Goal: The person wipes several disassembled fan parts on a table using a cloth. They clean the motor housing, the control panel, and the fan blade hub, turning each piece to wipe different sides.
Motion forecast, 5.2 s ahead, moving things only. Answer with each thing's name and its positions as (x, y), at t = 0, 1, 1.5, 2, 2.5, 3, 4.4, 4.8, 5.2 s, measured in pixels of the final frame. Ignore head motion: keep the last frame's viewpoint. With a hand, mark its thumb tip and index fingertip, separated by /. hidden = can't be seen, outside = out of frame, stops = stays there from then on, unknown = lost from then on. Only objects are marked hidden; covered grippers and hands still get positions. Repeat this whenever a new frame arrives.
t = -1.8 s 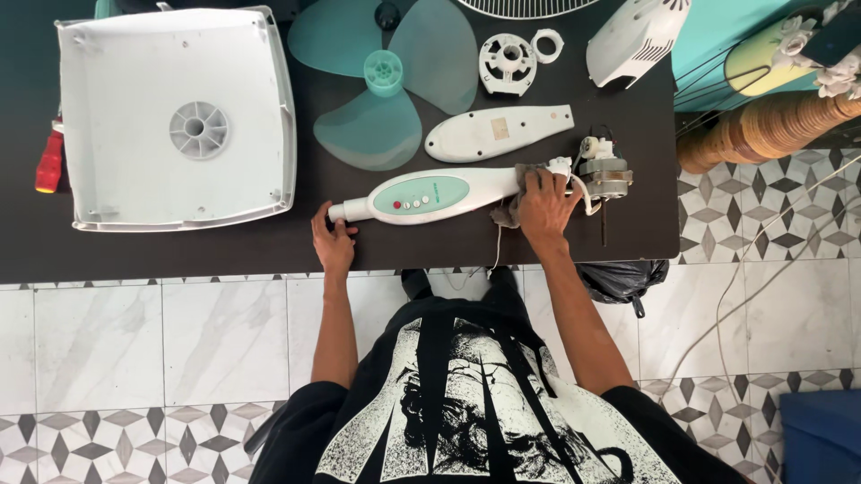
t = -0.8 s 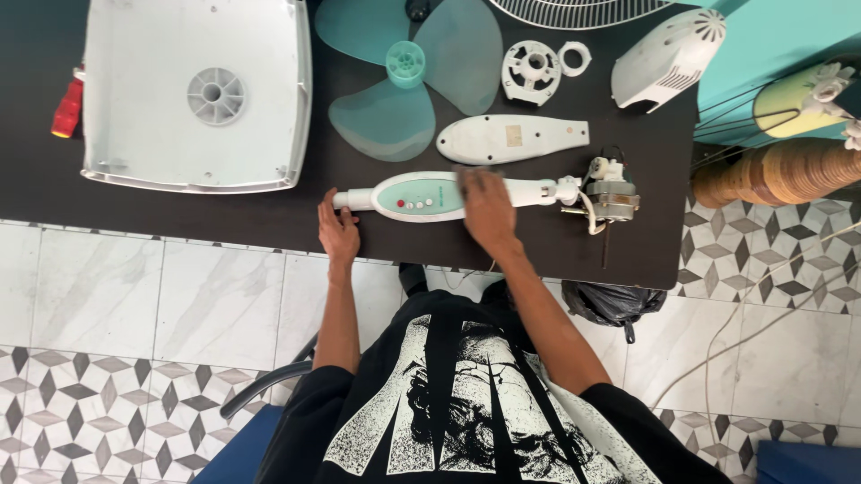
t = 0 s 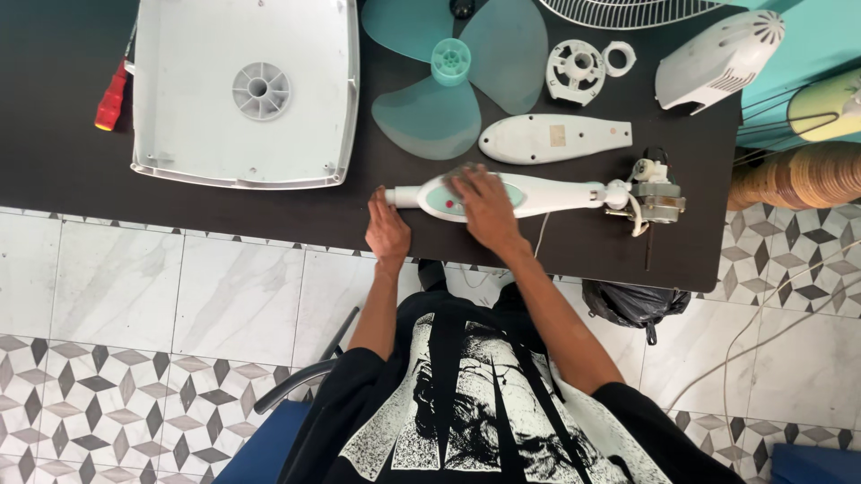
gray-brown cloth: (465, 183) (451, 202) (422, 192) (454, 201) (451, 197) (495, 196) (512, 195) (555, 204) (569, 207)
left hand: (392, 206)/(382, 185) (400, 208)/(382, 189) (397, 207)/(382, 189) (399, 206)/(384, 189) (399, 205)/(385, 186) (415, 206)/(397, 186) stops
right hand: (465, 198)/(455, 175) (407, 202)/(398, 194) (421, 209)/(415, 191) (464, 222)/(466, 202) (460, 217)/(456, 198) (508, 215)/(507, 197) (519, 214)/(519, 193) (566, 218)/(571, 193) (569, 226)/(590, 196)

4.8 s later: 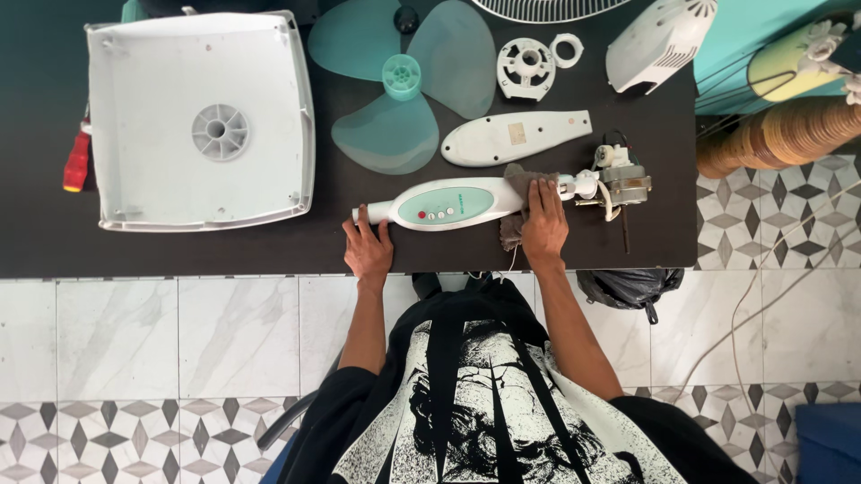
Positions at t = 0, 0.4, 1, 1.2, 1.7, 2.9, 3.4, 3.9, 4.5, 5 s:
gray-brown cloth: (522, 196) (536, 197) (536, 214) (555, 200) (570, 187) (469, 191) (463, 193) (434, 214) (452, 198) (445, 200)
right hand: (536, 208)/(535, 183) (540, 216)/(555, 183) (527, 220)/(555, 199) (555, 206)/(575, 184) (562, 202)/(566, 185) (469, 214)/(467, 198) (471, 222)/(467, 202) (424, 232)/(409, 218) (452, 223)/(443, 202) (450, 229)/(441, 212)

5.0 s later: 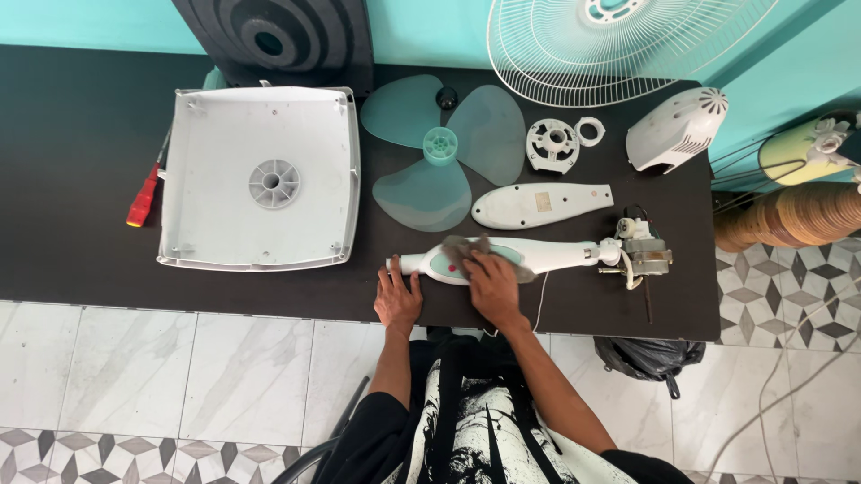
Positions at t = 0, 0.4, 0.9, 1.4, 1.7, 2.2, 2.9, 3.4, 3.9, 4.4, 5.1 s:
gray-brown cloth: (471, 251) (488, 248) (477, 254) (493, 251) (477, 258) (503, 240) (478, 251) (462, 261) (457, 259) (524, 240) (538, 242)
right hand: (474, 278)/(468, 262) (487, 273)/(483, 257) (476, 280)/(469, 263) (487, 277)/(486, 259) (474, 287)/(468, 268) (495, 267)/(498, 243) (467, 283)/(470, 253) (435, 298)/(436, 263) (425, 296)/(430, 256) (515, 272)/(521, 239) (520, 288)/(533, 243)

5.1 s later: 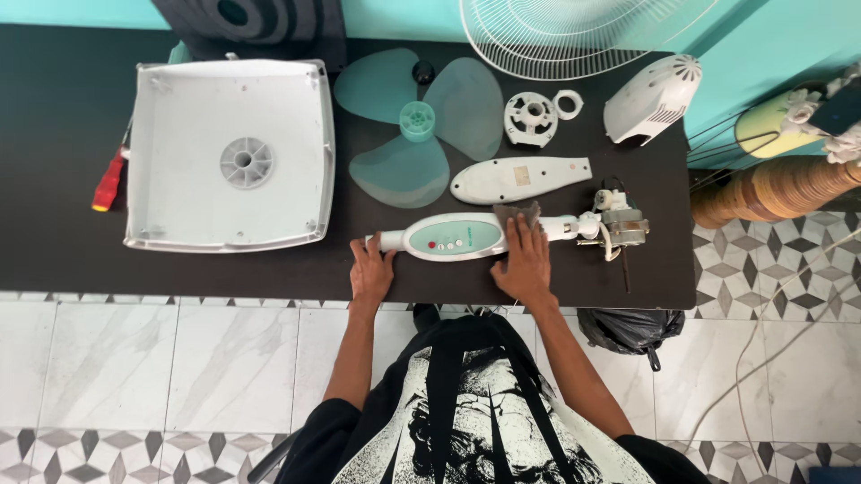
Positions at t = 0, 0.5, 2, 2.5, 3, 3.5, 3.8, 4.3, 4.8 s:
white fan column with control panel and motor: (502, 233) (504, 233) (489, 242) (489, 242) (483, 247) (484, 252) (482, 251) (489, 247) (503, 244)
gray-brown cloth: (517, 218) (506, 221) (520, 233) (522, 234) (522, 235) (528, 238) (520, 236) (520, 234) (499, 234)
left hand: (392, 251)/(377, 234) (393, 244)/(377, 229) (386, 254)/(370, 236) (371, 244)/(364, 242) (373, 245)/(357, 243) (371, 249)/(355, 247) (371, 249)/(357, 248) (367, 239)/(376, 244) (378, 241)/(379, 234)
right hand: (500, 264)/(512, 219) (488, 257)/(496, 217) (513, 248)/(525, 223) (524, 263)/(527, 228) (527, 260)/(526, 233) (530, 261)/(531, 233) (519, 268)/(522, 235) (526, 255)/(525, 232) (502, 256)/(499, 237)

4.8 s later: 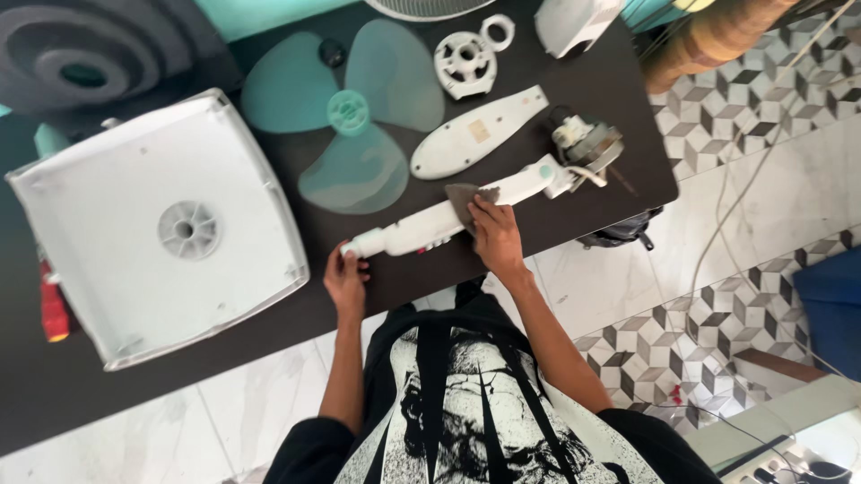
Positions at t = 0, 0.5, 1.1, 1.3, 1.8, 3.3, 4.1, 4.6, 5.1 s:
gray-brown cloth: (470, 202) (434, 221) (381, 239) (355, 247) (343, 247) (349, 243) (353, 239) (398, 223) (452, 201)
left hand: (351, 252)/(349, 242) (346, 257)/(350, 242) (349, 258)/(352, 244) (352, 258)/(353, 246) (352, 264)/(359, 250) (362, 260)/(345, 252) (354, 254)/(346, 242) (356, 246)/(345, 235) (385, 237)/(375, 234)
right hand: (479, 222)/(470, 205) (442, 237)/(436, 219) (391, 262)/(379, 244) (366, 269)/(352, 253) (362, 266)/(339, 245) (353, 249)/(341, 232) (374, 265)/(356, 233) (419, 245)/(404, 214) (462, 232)/(463, 196)

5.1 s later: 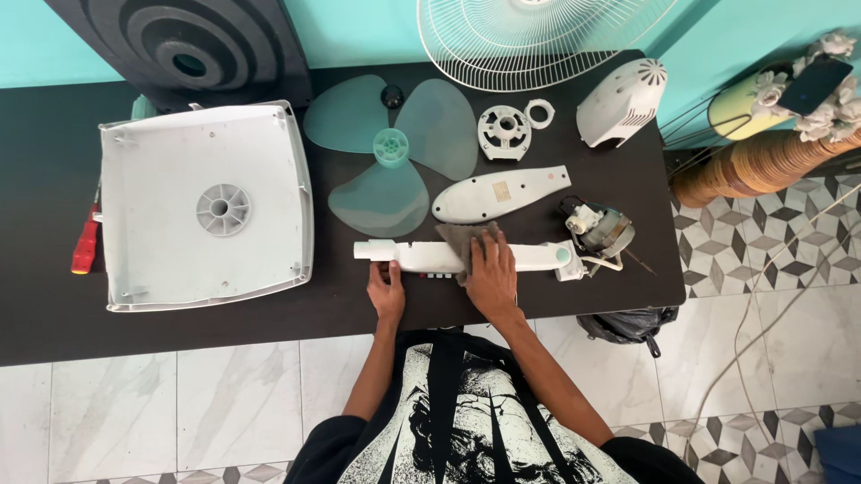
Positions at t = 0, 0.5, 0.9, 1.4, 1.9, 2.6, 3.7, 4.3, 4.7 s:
gray-brown cloth: (464, 242) (444, 255) (511, 258) (479, 255) (524, 259) (538, 257) (533, 257) (519, 250) (518, 251)
left hand: (395, 259)/(387, 255) (419, 271)/(397, 264) (417, 271)/(396, 266) (417, 271)/(397, 272) (416, 269)/(397, 272) (417, 269)/(398, 273) (416, 271)/(395, 269) stops
right hand: (466, 272)/(475, 239) (448, 285)/(453, 255) (511, 282)/(523, 257) (478, 288)/(484, 256) (523, 286)/(537, 257) (527, 279)/(549, 254) (539, 276)/(543, 252) (515, 282)/(531, 245) (511, 279)/(527, 246)

